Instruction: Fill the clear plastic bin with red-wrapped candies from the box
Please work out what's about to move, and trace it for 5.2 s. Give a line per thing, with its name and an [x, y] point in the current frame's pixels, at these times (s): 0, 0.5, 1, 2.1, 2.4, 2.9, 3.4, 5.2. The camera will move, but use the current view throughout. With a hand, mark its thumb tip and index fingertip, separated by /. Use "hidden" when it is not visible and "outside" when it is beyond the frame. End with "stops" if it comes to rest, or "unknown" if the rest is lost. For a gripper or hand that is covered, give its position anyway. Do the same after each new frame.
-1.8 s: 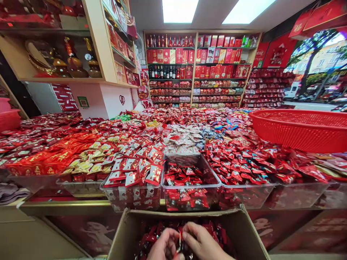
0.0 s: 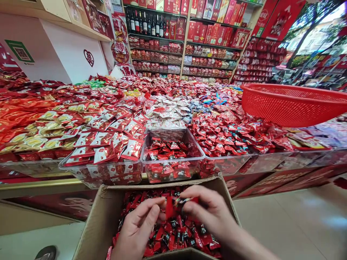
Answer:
red and black wrapped candy: [177, 205] [171, 150] [174, 152] [172, 147] hidden hidden hidden hidden
left hand: [160, 209]/[164, 200] [169, 148]/[170, 149] [171, 168]/[173, 169] [168, 153]/[170, 155] [168, 160]/[170, 162] [170, 163]/[172, 163] [171, 170]/[171, 171] [169, 167]/[168, 169]
right hand: [188, 205]/[182, 196] [171, 162]/[174, 161] [178, 174]/[172, 170] [176, 153]/[175, 151] [183, 167]/[184, 164] [184, 175]/[187, 173] [183, 176]/[185, 173] unknown

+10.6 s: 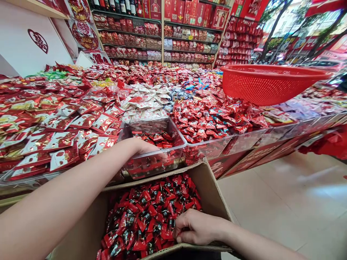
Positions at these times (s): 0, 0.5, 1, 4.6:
red and black wrapped candy: hidden [175, 200] [178, 194] [157, 132]
right hand: [181, 242]/[177, 243] [177, 189]/[174, 195] [177, 195]/[179, 196] [167, 137]/[162, 138]

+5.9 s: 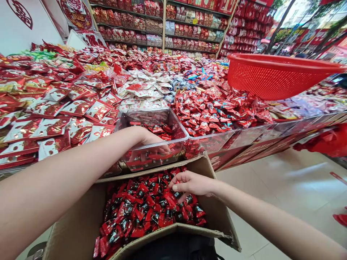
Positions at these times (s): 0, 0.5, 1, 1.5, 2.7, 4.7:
red and black wrapped candy: [175, 189] [181, 188] [163, 189] [161, 203] [150, 145] hidden
left hand: [175, 153]/[169, 161] [170, 144]/[167, 153] [162, 185]/[159, 195] [156, 202]/[152, 216] [144, 148]/[146, 150] [118, 221]/[123, 212]
right hand: [173, 191]/[171, 190] [183, 186]/[179, 183] [171, 176]/[166, 180] [167, 204]/[163, 200] [159, 153]/[156, 152] [185, 210]/[184, 207]

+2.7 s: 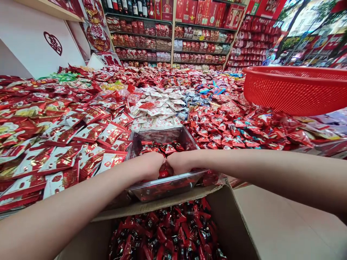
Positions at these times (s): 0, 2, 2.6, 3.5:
red and black wrapped candy: hidden hidden outside [186, 157]
left hand: [158, 175]/[161, 175] outside outside [157, 189]/[162, 178]
right hand: [175, 181]/[172, 179] [207, 257]/[206, 254] outside [202, 163]/[194, 160]

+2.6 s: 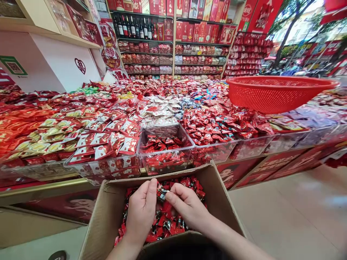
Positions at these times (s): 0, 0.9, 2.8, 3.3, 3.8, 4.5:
red and black wrapped candy: [162, 194] [176, 134] [167, 148] hidden hidden hidden
left hand: [158, 184]/[160, 196] [158, 147]/[161, 145] [165, 162]/[167, 162] [163, 157]/[165, 161] [160, 161]/[164, 154] [158, 165]/[164, 165]
right hand: [168, 194]/[172, 203] [184, 136]/[181, 136] [178, 152]/[176, 154] [179, 141]/[176, 145] [175, 156]/[169, 160] [176, 152]/[171, 157]

